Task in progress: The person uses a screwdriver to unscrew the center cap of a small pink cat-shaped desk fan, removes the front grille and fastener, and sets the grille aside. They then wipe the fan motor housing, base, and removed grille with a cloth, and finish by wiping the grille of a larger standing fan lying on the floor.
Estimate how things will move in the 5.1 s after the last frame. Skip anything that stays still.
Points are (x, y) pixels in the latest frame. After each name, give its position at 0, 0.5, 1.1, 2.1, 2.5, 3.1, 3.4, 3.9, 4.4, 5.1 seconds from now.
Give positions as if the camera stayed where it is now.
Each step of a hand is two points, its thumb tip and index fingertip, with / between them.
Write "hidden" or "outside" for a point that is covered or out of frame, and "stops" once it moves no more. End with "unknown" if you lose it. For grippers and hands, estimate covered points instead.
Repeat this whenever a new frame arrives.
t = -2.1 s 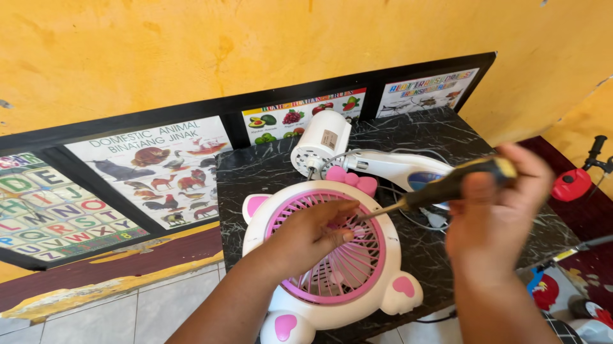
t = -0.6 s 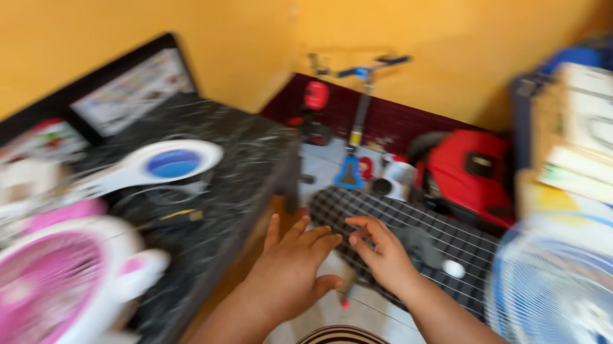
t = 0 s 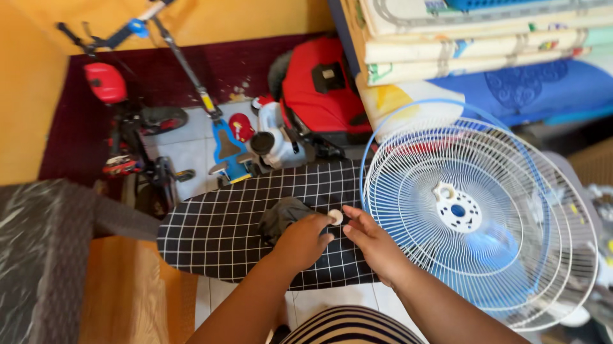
small white round fan cap: (335, 217) (336, 193) (273, 247) hidden outside outside outside outside outside outside
left hand: (331, 239)/(332, 221) (334, 210)/(337, 197) (292, 243)/(272, 216) outside outside outside outside outside outside outside
right hand: (346, 230)/(344, 212) (346, 206)/(344, 193) (290, 252)/(275, 229) outside outside outside outside outside outside outside

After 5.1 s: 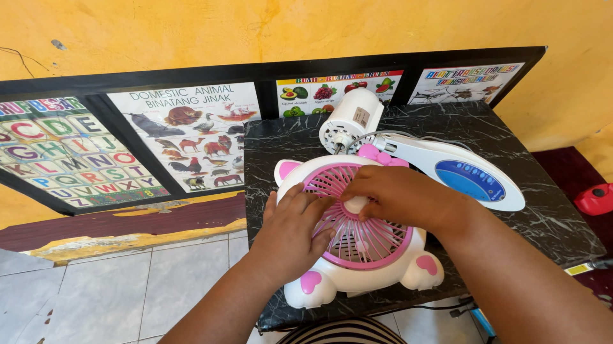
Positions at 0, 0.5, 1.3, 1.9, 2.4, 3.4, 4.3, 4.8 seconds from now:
small white round fan cap: (355, 203) (357, 203) (356, 202) (353, 201) (358, 202) (358, 205) (396, 189) (356, 203)
left hand: (330, 233)/(331, 198) (332, 238)/(345, 203) (327, 230)/(343, 190) (327, 232)/(339, 196) (328, 229)/(338, 196) (328, 231)/(336, 196) (328, 229)/(332, 198) (328, 229)/(331, 198)
right hand: (363, 219)/(344, 200) (360, 217)/(347, 195) (369, 209)/(355, 190) (344, 215)/(343, 196) (366, 215)/(351, 194) (371, 212)/(350, 200) (409, 193)/(392, 171) (380, 213)/(347, 198)

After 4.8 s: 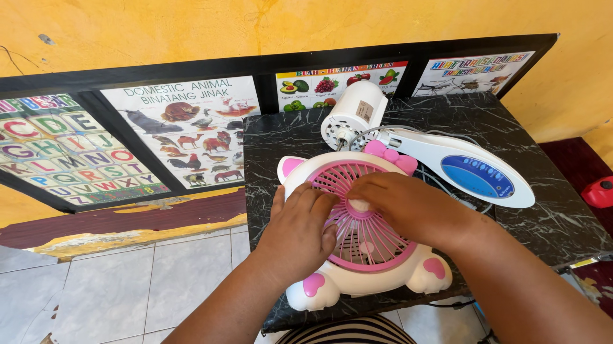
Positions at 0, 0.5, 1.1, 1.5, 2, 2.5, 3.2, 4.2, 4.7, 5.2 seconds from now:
right hand: (385, 213)/(350, 197) (388, 212)/(353, 199) (355, 221)/(359, 194) (372, 211)/(352, 190) (365, 217)/(353, 185) (354, 219)/(373, 191) (387, 211)/(353, 201) (360, 204)/(353, 191) (363, 215)/(356, 201) (370, 203)/(382, 200)

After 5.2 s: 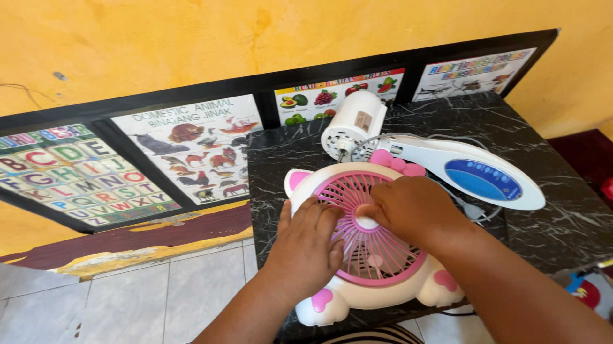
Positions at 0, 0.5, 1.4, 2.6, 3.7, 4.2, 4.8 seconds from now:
small white round fan cap: (367, 220) (366, 215) (365, 217) (365, 218) (363, 219) (367, 215) (374, 230)
left hand: (339, 244)/(339, 212) (339, 243)/(339, 213) (340, 243)/(339, 213) (341, 248)/(340, 220) (344, 249)/(341, 223) (288, 202)/(282, 183) (309, 210)/(289, 176)
right hand: (374, 213)/(387, 210) (364, 210)/(376, 208) (360, 215)/(381, 207) (370, 235)/(363, 208) (365, 233)/(365, 212) (451, 226)/(450, 207) (437, 275)/(448, 223)

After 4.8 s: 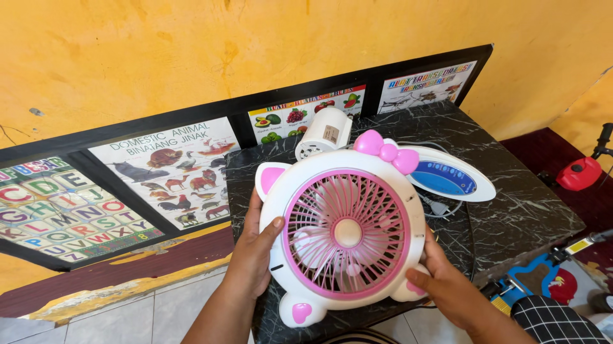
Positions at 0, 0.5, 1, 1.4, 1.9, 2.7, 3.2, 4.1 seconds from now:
small white round fan cap: (347, 232) (343, 248) (354, 233) (383, 236) (348, 250) (314, 252) (311, 221) (379, 220)
pink and white cat-shaped desk fan: (345, 232) (344, 245) (367, 237) (404, 243) (362, 254) (326, 242) (327, 213) (389, 218)
black power cord with plug: (471, 253) (431, 307) outside outside outside (456, 298) (464, 290) (518, 302)
left hand: (282, 218)/(263, 188) (277, 244)/(271, 222) (289, 258)/(292, 223) (329, 290)/(330, 248) (304, 308)/(302, 273) (265, 249)/(267, 205) (269, 219)/(281, 183) (329, 239)/(331, 206)
right hand: (406, 268)/(415, 220) (425, 279)/(433, 225) (370, 272)/(356, 266) (404, 340)/(382, 329) outside (436, 302)/(429, 292) (452, 282)/(487, 264) (559, 332)/(553, 321)

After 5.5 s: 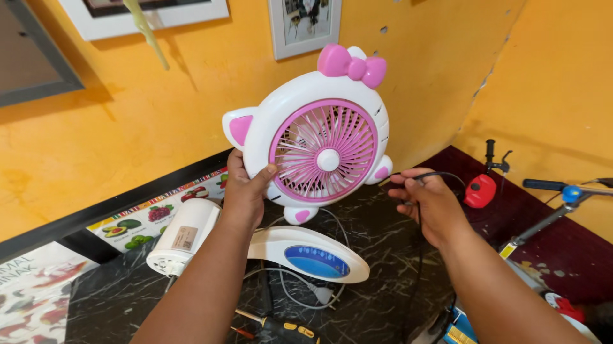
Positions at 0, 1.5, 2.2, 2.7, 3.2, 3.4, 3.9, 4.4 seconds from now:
small white round fan cap: (328, 160) (311, 168) stops
pink and white cat-shaped desk fan: (318, 148) (302, 159) stops
black power cord with plug: (420, 196) (388, 229) (428, 233) (377, 257) (389, 270) (379, 255) (428, 231) (398, 213)
left hand: (278, 157)/(254, 133) (324, 205)/(309, 176) (382, 213)/(381, 205) (348, 203)/(348, 200) (341, 172)/(341, 162) (331, 161)/(334, 158) (352, 229)/(366, 224) (350, 218)/(359, 215)
right hand: (410, 179)/(404, 174) (388, 232)/(387, 232) (461, 255)/(457, 245) (424, 233)/(403, 216) (436, 322)/(424, 321) outside/(446, 340) (520, 256)/(497, 241) (453, 245)/(432, 223)

